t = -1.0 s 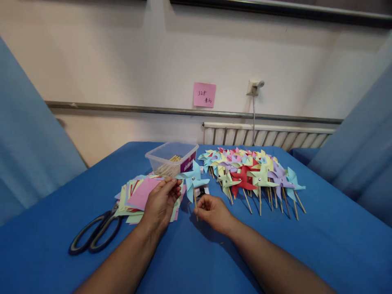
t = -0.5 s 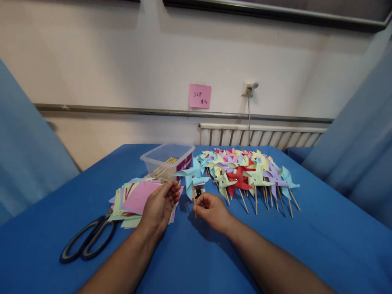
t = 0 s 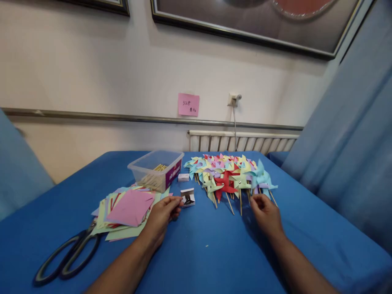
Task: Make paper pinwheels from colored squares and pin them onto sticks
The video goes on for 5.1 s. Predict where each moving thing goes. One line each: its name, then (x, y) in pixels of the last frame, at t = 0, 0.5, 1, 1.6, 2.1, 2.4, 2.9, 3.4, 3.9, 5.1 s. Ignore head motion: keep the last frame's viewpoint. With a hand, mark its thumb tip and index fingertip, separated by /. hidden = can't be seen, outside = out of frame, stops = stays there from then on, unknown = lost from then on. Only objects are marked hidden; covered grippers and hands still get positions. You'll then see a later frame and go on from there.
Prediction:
light blue paper pinwheel on a stick: (261, 178) (271, 182) (270, 188) (268, 190) (273, 188) (280, 185) (261, 183) (261, 186) (240, 189) (238, 179)
left hand: (182, 198)/(182, 202) (185, 199)/(183, 202) (189, 216)/(192, 215) (191, 216)/(193, 215) (192, 214)/(194, 214) (192, 214)/(193, 214) (192, 214)/(193, 214) (191, 218)/(193, 216) stops
right hand: (251, 200)/(250, 201) (274, 203)/(273, 206) (277, 207)/(279, 206) (234, 216)/(230, 212) (275, 203)/(279, 211) (276, 200)/(280, 208) (257, 201)/(261, 208) (260, 201)/(264, 205) (250, 207)/(255, 207) (245, 200)/(246, 204)

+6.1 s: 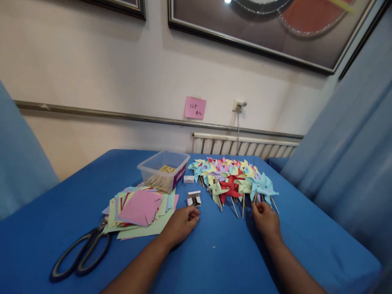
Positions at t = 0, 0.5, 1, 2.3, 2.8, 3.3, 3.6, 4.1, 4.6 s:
light blue paper pinwheel on a stick: (260, 187) (263, 189) (263, 191) (268, 191) stops
small open box of pins: (194, 199) (194, 199) (194, 199) (194, 199) (194, 199) (195, 201) (196, 198) (197, 191) (197, 189)
left hand: (200, 219)/(201, 218) (199, 217)/(201, 216) (199, 217)/(201, 216) (198, 219)/(201, 218) (173, 218)/(174, 217) (157, 214)/(150, 208) stops
right hand: (253, 205)/(254, 211) (260, 208)/(261, 211) (259, 208)/(262, 211) (237, 209)/(237, 210) (199, 201)/(199, 207) (198, 201)/(197, 210) (192, 208)/(191, 212) (194, 204)/(192, 208) (194, 210)/(192, 217)

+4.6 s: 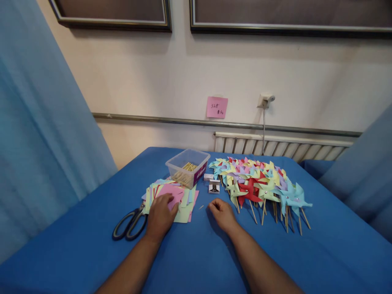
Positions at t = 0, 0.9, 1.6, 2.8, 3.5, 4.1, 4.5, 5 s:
pink paper square with diagonal cuts: (170, 195) (169, 195) (171, 184) (208, 199) (210, 194) (211, 194) (208, 194) (203, 192)
left hand: (177, 203)/(174, 198) (173, 200)/(173, 197) (172, 182)/(169, 180) (205, 192)/(205, 193) (207, 192)/(207, 193) (207, 191)/(205, 199) (208, 193)/(210, 192) (204, 191)/(204, 187)
right hand: (210, 205)/(209, 210) (210, 205)/(209, 210) (213, 196)/(209, 200) (213, 197)/(213, 199) (216, 192)/(214, 196) (216, 194)/(215, 199) (214, 195)/(213, 202) (218, 196)/(218, 189)

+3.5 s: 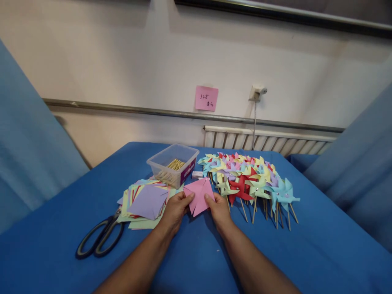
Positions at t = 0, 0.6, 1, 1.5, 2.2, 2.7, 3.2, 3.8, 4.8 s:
pink paper square with diagonal cuts: (199, 196) (199, 195) (197, 196) (190, 193) (194, 196) (194, 196) (195, 192) (196, 195) (194, 193)
left hand: (196, 194)/(196, 194) (195, 193)/(193, 201) (196, 195)/(198, 193) (192, 193)/(192, 187) (194, 194)/(196, 190) (191, 192)/(194, 190) (194, 194)/(198, 192) (200, 200)/(201, 194) (196, 196)/(197, 200)
right hand: (205, 194)/(203, 198) (205, 195)/(204, 201) (203, 197)/(202, 204) (207, 198)/(208, 189) (210, 194)/(208, 189) (206, 202)/(201, 198) (202, 200)/(200, 202) (203, 201)/(204, 207) (208, 196)/(212, 190)

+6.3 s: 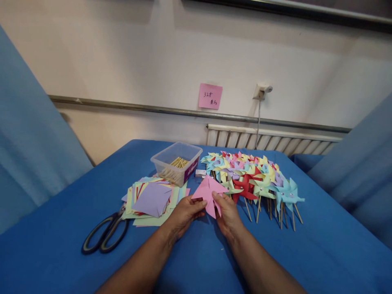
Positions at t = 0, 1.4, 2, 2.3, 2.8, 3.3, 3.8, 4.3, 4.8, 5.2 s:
pink paper square with diagonal cuts: (209, 194) (202, 195) (196, 191) (200, 193) (202, 194) (202, 196) (202, 194) (201, 194) (198, 193) (205, 206)
left hand: (208, 202)/(210, 197) (204, 196)/(205, 190) (198, 193)/(199, 189) (203, 198)/(203, 194) (205, 198)/(203, 196) (205, 199)/(204, 197) (204, 199)/(202, 197) (204, 199)/(202, 196) (202, 196)/(201, 200) (208, 209)/(210, 203)
right hand: (214, 193)/(210, 192) (215, 195)/(210, 193) (203, 206)/(201, 203) (205, 201)/(207, 206) (205, 200)/(210, 205) (204, 201)/(209, 206) (207, 200)/(208, 204) (206, 200)/(208, 205) (213, 194)/(217, 187) (205, 205)/(205, 196)

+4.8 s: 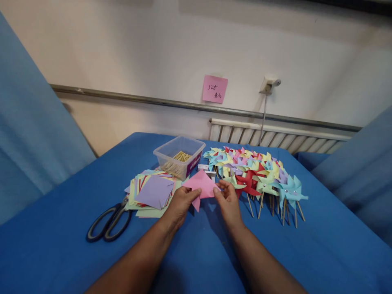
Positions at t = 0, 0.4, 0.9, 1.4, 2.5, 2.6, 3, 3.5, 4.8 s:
pink paper square with diagonal cuts: (200, 187) (207, 200) (213, 193) (210, 195) (203, 189) (204, 190) (204, 190) (203, 193) (208, 194)
left hand: (204, 190)/(203, 194) (209, 203)/(212, 197) (210, 195)/(211, 193) (211, 195)/(213, 192) (204, 191)/(203, 191) (205, 192)/(204, 191) (207, 193)/(204, 192) (206, 196)/(204, 197) (210, 195)/(211, 193)
right hand: (215, 188)/(219, 182) (207, 199)/(206, 190) (216, 188)/(217, 182) (212, 191)/(214, 183) (208, 194)/(210, 197) stops

